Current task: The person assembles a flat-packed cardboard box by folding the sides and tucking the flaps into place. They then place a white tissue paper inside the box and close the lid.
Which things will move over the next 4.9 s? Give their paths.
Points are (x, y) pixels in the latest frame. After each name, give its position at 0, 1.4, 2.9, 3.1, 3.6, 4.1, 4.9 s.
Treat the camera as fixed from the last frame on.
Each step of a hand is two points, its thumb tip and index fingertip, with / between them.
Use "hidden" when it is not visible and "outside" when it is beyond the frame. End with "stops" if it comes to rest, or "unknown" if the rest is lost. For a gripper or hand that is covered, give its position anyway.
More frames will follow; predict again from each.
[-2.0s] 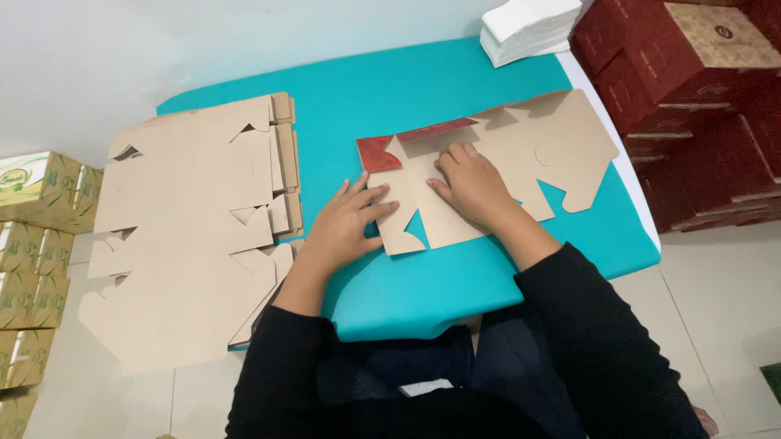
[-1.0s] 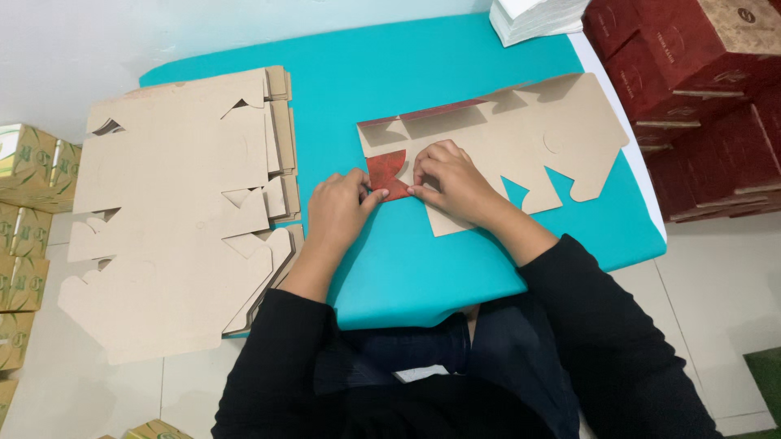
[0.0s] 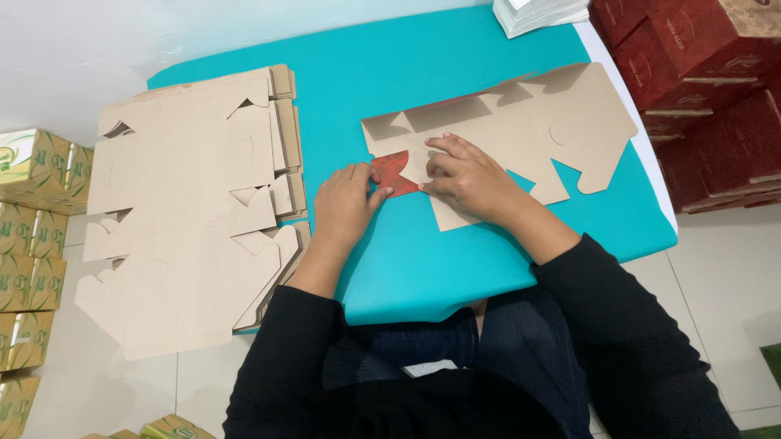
red and tan cardboard box: (498, 141) (501, 143) (475, 143) stops
left hand: (387, 195)/(373, 183) (447, 209)/(422, 186) (413, 194)/(401, 192) (411, 193)/(399, 185) (413, 194)/(399, 185) (415, 194)/(406, 188) (464, 182)/(457, 178)
right hand: (431, 187)/(429, 189) (514, 185)/(501, 170) (461, 173)/(464, 169) (434, 200)/(429, 198) (482, 186)/(481, 186) (564, 178)/(541, 161) (542, 187)/(532, 175)

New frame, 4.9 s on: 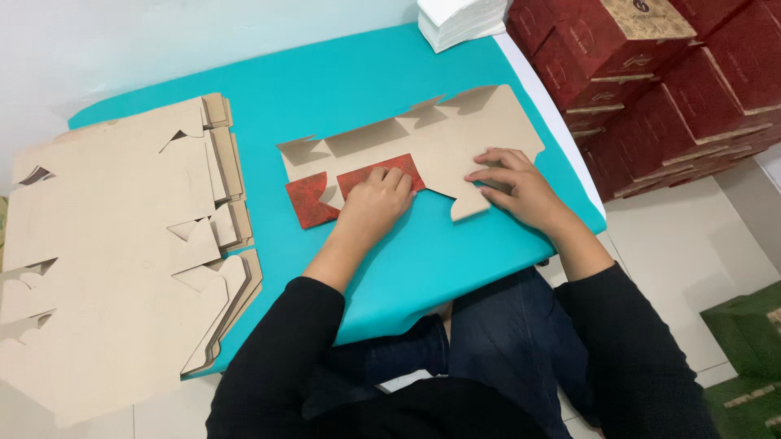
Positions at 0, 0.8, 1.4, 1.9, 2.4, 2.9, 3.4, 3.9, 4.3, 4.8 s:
red and tan cardboard box: (412, 151) (411, 151) (409, 152) (410, 151) (410, 152) (408, 152) (407, 149) (407, 148) (407, 149) (386, 160)
left hand: (406, 192)/(400, 190) (435, 211)/(430, 185) (433, 215)/(429, 187) (448, 192)/(434, 167) (452, 191)/(441, 168) (463, 196)/(454, 169) (476, 210)/(474, 169) (481, 202)/(468, 175) (480, 204)/(468, 174) (468, 239)/(452, 200)
right hand: (479, 190)/(468, 179) (459, 171)/(469, 171) (474, 178)/(468, 173) (540, 167)/(551, 137) (542, 156)/(531, 141) (531, 170)/(522, 152) (509, 153)/(521, 154) (489, 175)/(483, 171) (528, 161)/(527, 161) (478, 207)/(492, 217)

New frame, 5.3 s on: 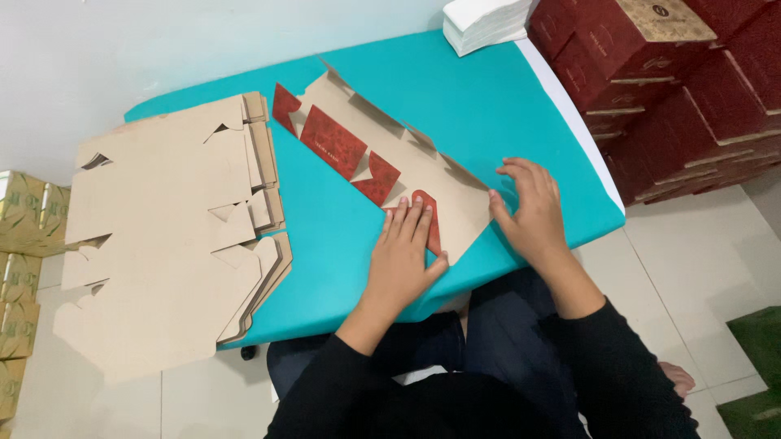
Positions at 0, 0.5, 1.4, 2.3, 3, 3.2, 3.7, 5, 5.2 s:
red and tan cardboard box: (386, 152) (397, 150) (396, 146) (390, 145) (389, 147) (391, 151) (403, 134) (428, 128) (429, 128)
left hand: (443, 254)/(430, 208) (413, 265)/(406, 223) (407, 245)/(403, 231) (403, 247)/(400, 234) (393, 247)/(402, 233) (399, 246)/(403, 229) (308, 132)/(295, 89) (357, 153)/(350, 140) (363, 155)/(356, 141)
right hand: (493, 193)/(498, 172) (456, 251)/(451, 221) (446, 227)/(445, 216) (468, 225)/(450, 238) (466, 238)/(453, 232) (444, 244)/(433, 234) (504, 171)/(507, 167) (393, 152)/(386, 143) (391, 151)/(385, 148)

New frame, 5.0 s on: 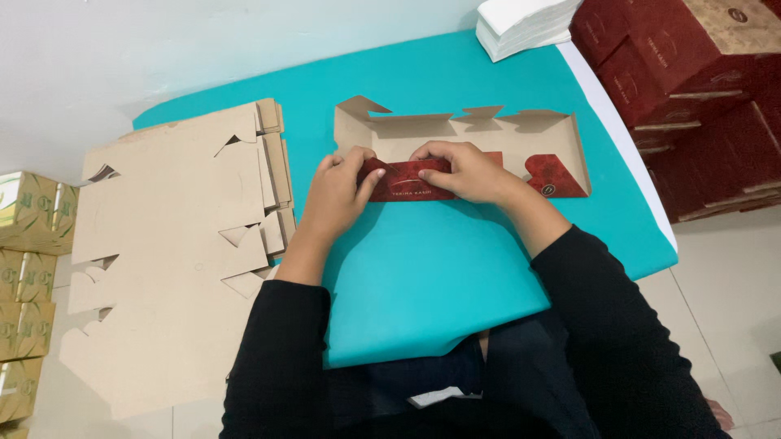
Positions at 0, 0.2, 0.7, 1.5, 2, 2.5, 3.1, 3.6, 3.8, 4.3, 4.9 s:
red and tan cardboard box: (461, 151) (462, 151) (463, 151) (462, 152) (462, 155) (462, 157) (460, 155) (459, 145) (456, 146) (458, 143) (445, 134)
left hand: (381, 176)/(373, 161) (387, 178)/(380, 162) (381, 172)/(388, 158) (389, 176)/(389, 169) (389, 171)/(385, 164) (399, 183)/(387, 180) (397, 181)/(397, 176) (392, 182)/(393, 176) (384, 179)/(391, 169) (387, 175)/(391, 168) (391, 181)/(395, 174)
right hand: (421, 177)/(413, 166) (419, 175)/(411, 171) (429, 168)/(424, 161) (428, 168)/(418, 165) (426, 171)/(418, 172) (423, 174)/(413, 171) (476, 166)/(488, 151) (451, 154)/(457, 167) (475, 147)/(475, 155) (443, 152)/(450, 166) (419, 150)/(426, 177)

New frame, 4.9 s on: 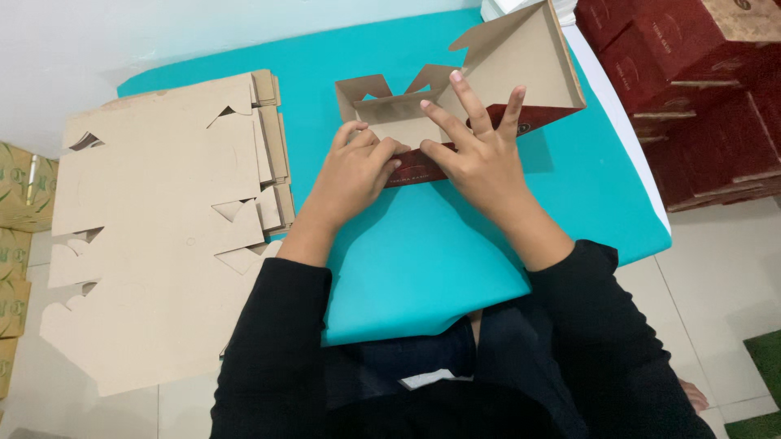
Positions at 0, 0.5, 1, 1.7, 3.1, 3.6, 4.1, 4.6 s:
red and tan cardboard box: (454, 110) (451, 105) (446, 108) (452, 110) (446, 106) (423, 99) (411, 99) (401, 89)
left hand: (395, 158)/(400, 150) (399, 159)/(402, 153) (401, 160)/(400, 154) (406, 164)/(404, 154) (360, 124)/(354, 97) (372, 129)/(371, 109) (391, 154)/(410, 126) (375, 144)/(385, 114)
right hand: (427, 125)/(434, 153) (420, 137)/(428, 138) (436, 143)/(429, 150) (432, 151)/(430, 153) (431, 151)/(430, 152) (447, 143)/(448, 128) (441, 147)/(453, 128) (438, 161)/(437, 149)

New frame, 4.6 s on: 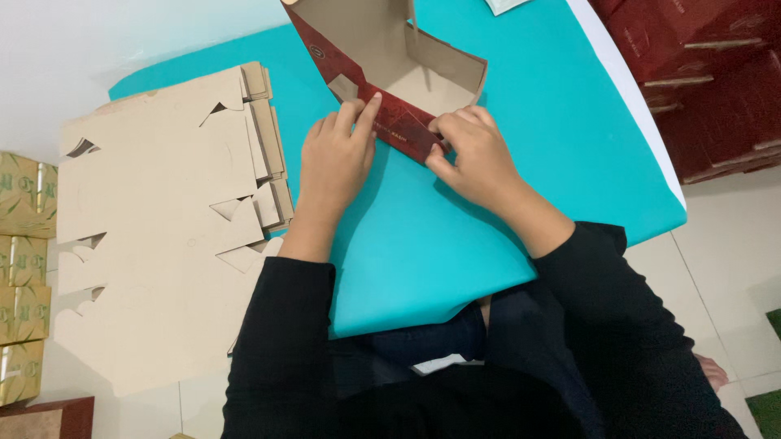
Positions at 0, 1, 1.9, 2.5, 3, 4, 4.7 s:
red and tan cardboard box: (390, 73) (404, 83) (408, 85) (389, 85) (384, 85) (398, 87) (395, 81)
left hand: (368, 132)/(376, 100) (388, 140)/(371, 141) (392, 141)/(393, 129) (386, 134)/(383, 132) (385, 135)/(384, 129) (390, 128)/(384, 145) (373, 129)/(410, 112)
right hand: (434, 146)/(432, 134) (426, 152)/(430, 138) (423, 141)/(416, 124) (431, 132)/(416, 120) (427, 135)/(406, 120) (427, 141)/(425, 134) (440, 132)/(438, 131)

